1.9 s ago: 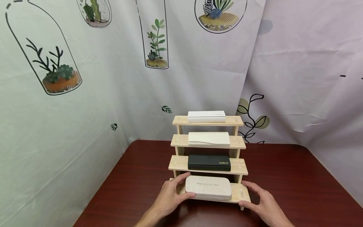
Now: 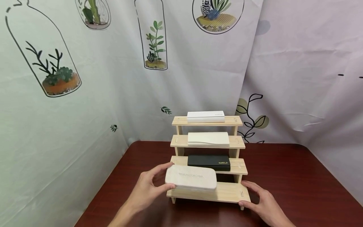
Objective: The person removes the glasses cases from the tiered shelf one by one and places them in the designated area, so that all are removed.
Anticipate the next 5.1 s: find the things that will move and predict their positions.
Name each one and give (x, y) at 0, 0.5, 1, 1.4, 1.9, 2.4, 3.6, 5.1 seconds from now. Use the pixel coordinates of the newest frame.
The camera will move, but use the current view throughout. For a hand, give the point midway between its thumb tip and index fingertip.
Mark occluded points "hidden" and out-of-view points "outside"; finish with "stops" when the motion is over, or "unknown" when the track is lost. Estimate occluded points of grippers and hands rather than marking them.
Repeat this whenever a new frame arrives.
beige rounded glasses case: (191, 178) (176, 163) (166, 148) hidden hidden (160, 138) (157, 145) (156, 144)
left hand: (172, 177) (155, 164) (141, 151) (133, 147) (131, 143) (135, 144) (138, 151) (138, 150)

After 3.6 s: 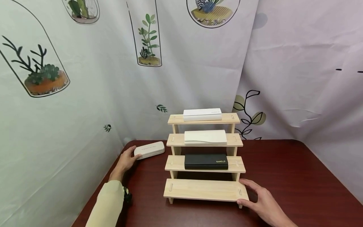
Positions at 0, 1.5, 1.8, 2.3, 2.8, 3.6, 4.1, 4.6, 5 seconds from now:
left hand: (134, 152) (133, 150) (133, 150) (134, 151) (134, 150) (133, 138) (142, 133) (156, 135) (168, 143)
right hand: (236, 194) (235, 193) (235, 193) (235, 193) (235, 193) (236, 192) (236, 193) (236, 192) (239, 187)

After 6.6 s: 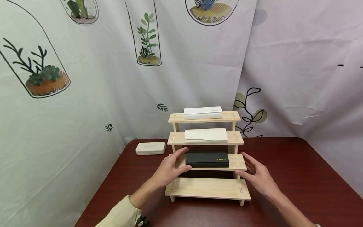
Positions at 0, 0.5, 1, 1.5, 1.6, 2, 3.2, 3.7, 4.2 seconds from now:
black glasses case with gold lettering: (208, 160) (208, 160) (207, 160) (207, 160) (207, 160) (207, 160) (195, 159) (185, 158) (172, 157)
left hand: (187, 159) (189, 159) (189, 159) (189, 160) (189, 160) (188, 160) (177, 157) (166, 157) (152, 157)

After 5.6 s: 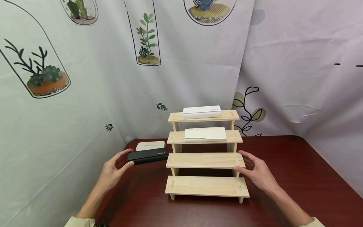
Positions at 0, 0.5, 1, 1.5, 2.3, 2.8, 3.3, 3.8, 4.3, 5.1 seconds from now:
left hand: (128, 158) (130, 159) (131, 160) (131, 160) (133, 160) (133, 159) (132, 157) (132, 156) (131, 155) (125, 147)

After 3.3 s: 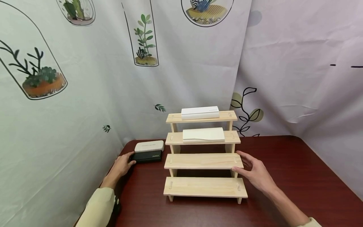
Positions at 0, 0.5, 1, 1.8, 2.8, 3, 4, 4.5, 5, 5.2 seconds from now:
left hand: (130, 158) (130, 157) (129, 157) (123, 149) (141, 128) (147, 126) (175, 130) (184, 134) stops
right hand: (233, 160) (233, 160) (233, 160) (236, 157) (240, 145) (239, 143) (234, 137) (233, 136) stops

